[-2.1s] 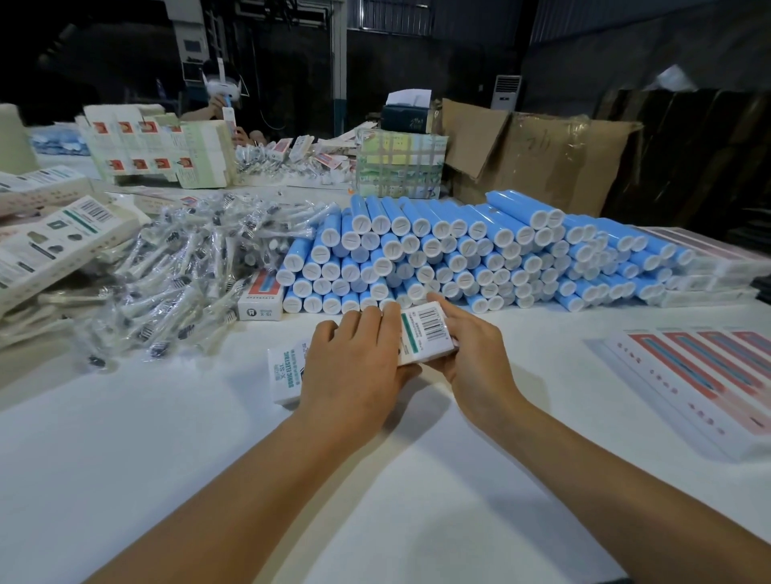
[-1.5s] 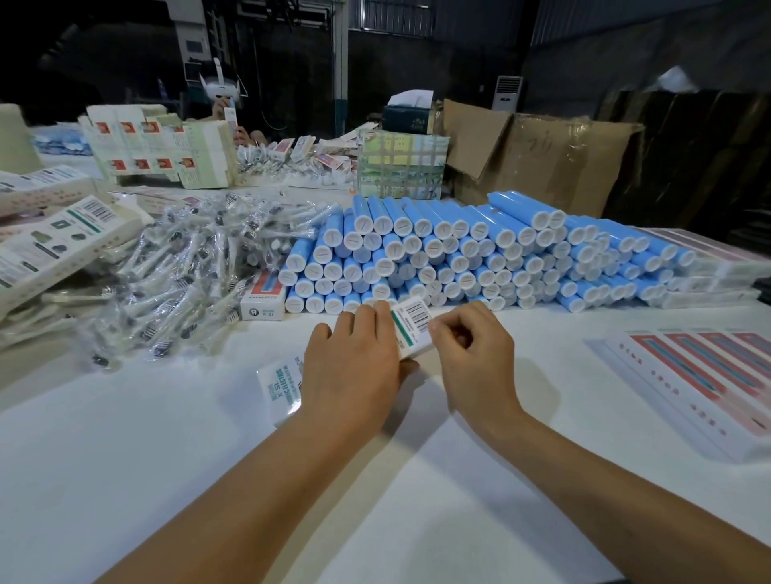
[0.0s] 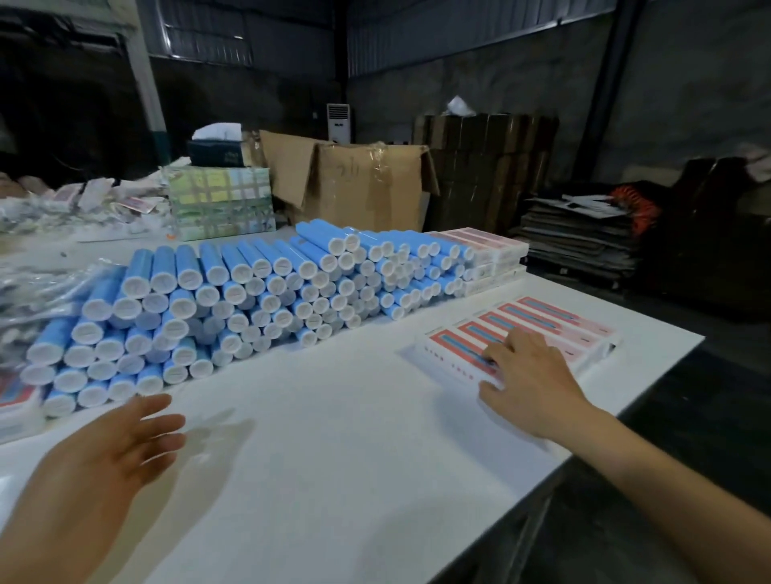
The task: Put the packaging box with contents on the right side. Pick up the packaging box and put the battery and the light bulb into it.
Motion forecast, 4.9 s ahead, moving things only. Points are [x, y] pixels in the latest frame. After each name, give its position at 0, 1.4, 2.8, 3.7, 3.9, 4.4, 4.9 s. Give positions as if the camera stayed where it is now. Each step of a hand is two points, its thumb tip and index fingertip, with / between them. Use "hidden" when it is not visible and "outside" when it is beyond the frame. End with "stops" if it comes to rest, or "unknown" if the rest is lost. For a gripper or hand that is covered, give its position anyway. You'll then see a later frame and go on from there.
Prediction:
white and pink packaging box: [488, 370] hidden [443, 368] stops
white and pink packaging box: outside outside [171, 420] [163, 442] stops
blue cylindrical battery tube: [301, 253] [301, 253] [301, 253] hidden hidden hidden [286, 248]
left hand: [139, 400]/[167, 402] outside [172, 432]/[150, 370] [204, 433]/[164, 386] stops
right hand: [471, 370]/[475, 343] [236, 442]/[200, 443] [255, 378]/[232, 381] [292, 223]/[301, 231] [288, 237]/[291, 245] [265, 244]/[273, 253] [268, 251]/[280, 251]

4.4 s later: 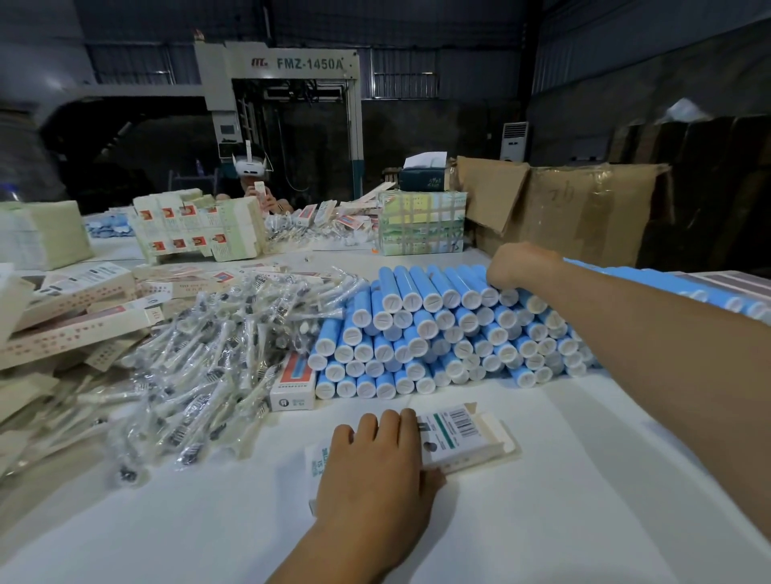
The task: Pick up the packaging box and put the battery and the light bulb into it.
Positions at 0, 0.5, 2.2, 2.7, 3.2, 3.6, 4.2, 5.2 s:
white and pink packaging box: [404, 453] [408, 459] [378, 477] [374, 473] [371, 468] [402, 463] [417, 470] [397, 464]
plastic-wrapped white bulb piece: hidden hidden hidden [250, 412] [327, 324] [530, 380] hidden hidden
left hand: [446, 459]/[414, 402] [448, 462]/[415, 402] [425, 466]/[399, 413] unknown
right hand: [497, 275]/[507, 285] [501, 283]/[517, 284] [375, 373]/[368, 388] [258, 394]/[239, 407] [322, 321]/[304, 290] [543, 363]/[557, 359] [483, 394]/[486, 416] [472, 413]/[491, 362]

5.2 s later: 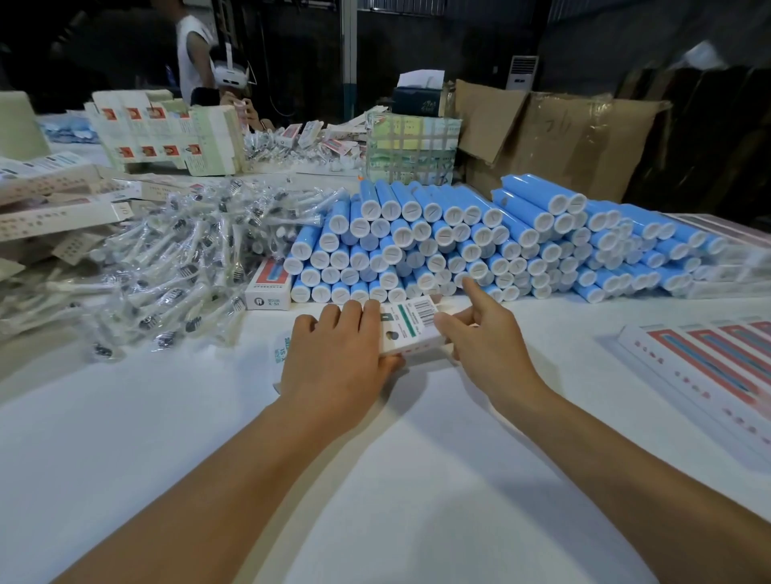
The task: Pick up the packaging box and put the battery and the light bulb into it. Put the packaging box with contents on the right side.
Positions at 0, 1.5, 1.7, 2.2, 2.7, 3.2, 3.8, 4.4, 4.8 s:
white and pink packaging box: [361, 340] [369, 343] [375, 339] [374, 338] [365, 336] [363, 342] [359, 343] [347, 294] [368, 327]
left hand: [403, 343]/[372, 289] [428, 352]/[382, 289] [413, 346]/[379, 289] [414, 351]/[381, 295] [410, 342]/[374, 285] [414, 349]/[378, 287] [413, 346]/[375, 287] [331, 244]/[355, 257] [347, 283]/[375, 294]
right hand: [438, 313]/[462, 271] [430, 305]/[430, 288] [454, 293]/[421, 299] [455, 310]/[437, 287] [449, 304]/[439, 295] [444, 310]/[441, 312] [438, 307]/[440, 318] [433, 302]/[424, 276] [368, 354]/[377, 296]

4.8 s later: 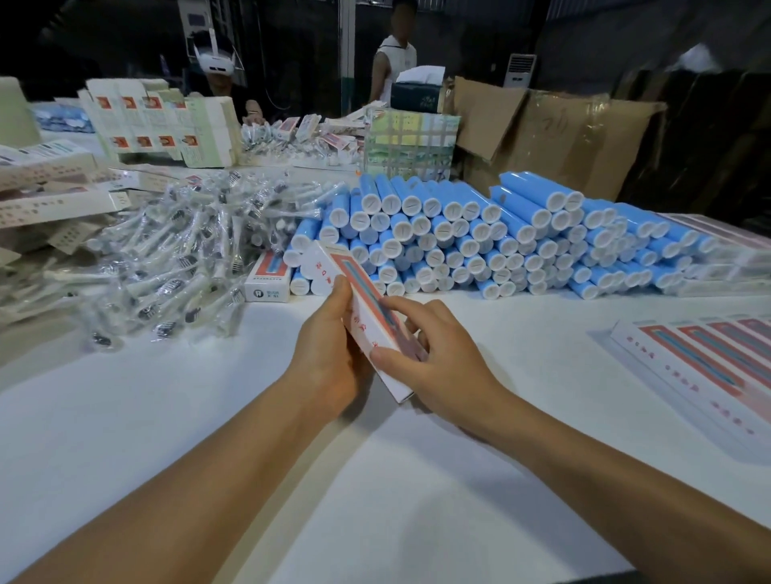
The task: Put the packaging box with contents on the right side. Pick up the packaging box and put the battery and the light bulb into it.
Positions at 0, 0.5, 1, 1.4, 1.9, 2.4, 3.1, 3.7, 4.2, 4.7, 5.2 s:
white and pink packaging box: [367, 319] [569, 337] [705, 395] [692, 382] stops
white and pink packaging box: hidden hidden hidden hidden outside outside hidden hidden [390, 317] [398, 327] [388, 352]
left hand: [347, 275]/[375, 287] [361, 291]/[375, 300] [355, 321]/[363, 321] [426, 372]/[439, 383] [427, 372]/[434, 374] unknown
right hand: [369, 344]/[377, 289] [575, 367]/[569, 306] [708, 404]/[710, 370] [546, 320]/[536, 320] [443, 348]/[432, 351] unknown

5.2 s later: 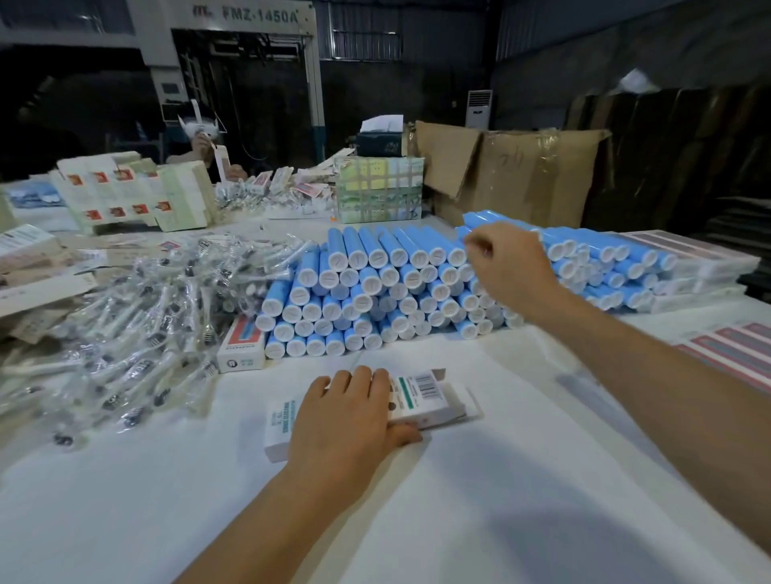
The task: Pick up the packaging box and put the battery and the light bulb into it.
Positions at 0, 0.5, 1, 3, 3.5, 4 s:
blue cylindrical battery tube: [482, 222] [487, 237] [501, 273] hidden hidden hidden
plastic-wrapped white bulb piece: hidden hidden hidden [290, 286] [465, 360] hidden
left hand: [427, 421]/[386, 369] [423, 414]/[392, 372] [423, 409]/[382, 369] [398, 413]/[364, 378] [411, 407]/[369, 361] [429, 408]/[386, 355]
right hand: [473, 242]/[473, 258] [473, 223]/[481, 219] [501, 253]/[561, 189] [308, 260]/[295, 255] [486, 351]/[495, 352] [451, 355]/[448, 374]

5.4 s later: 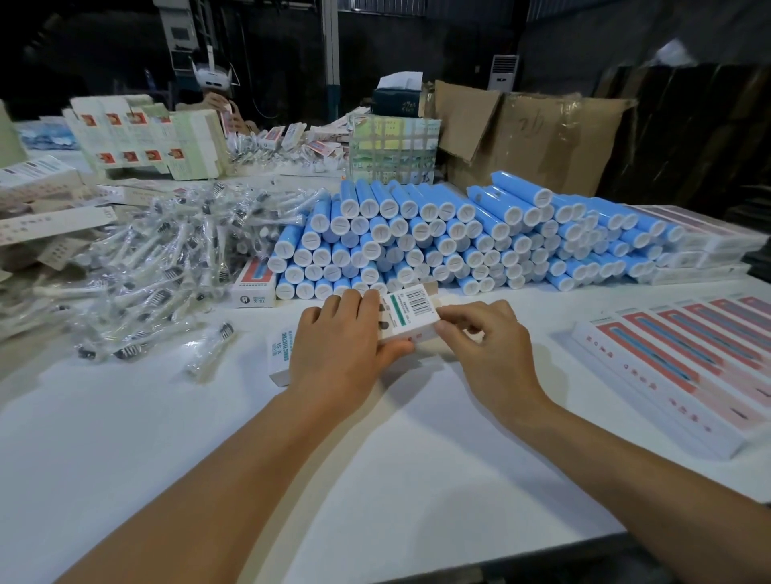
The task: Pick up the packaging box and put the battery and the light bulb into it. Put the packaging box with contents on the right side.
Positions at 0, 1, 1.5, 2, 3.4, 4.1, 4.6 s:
white and pink packaging box: [355, 331] [362, 336] [379, 338] [379, 339] [355, 341] [357, 353] [363, 309]
left hand: [413, 338]/[372, 289] [425, 334]/[379, 286] [441, 335]/[386, 296] [431, 349]/[381, 305] [419, 335]/[374, 287] [425, 343]/[384, 296] [323, 254]/[356, 266]
right hand: [438, 323]/[432, 307] [445, 321]/[441, 272] [446, 312]/[432, 297] [455, 309]/[436, 295] [443, 310]/[450, 327] [436, 322]/[438, 331] [381, 355]/[385, 290]

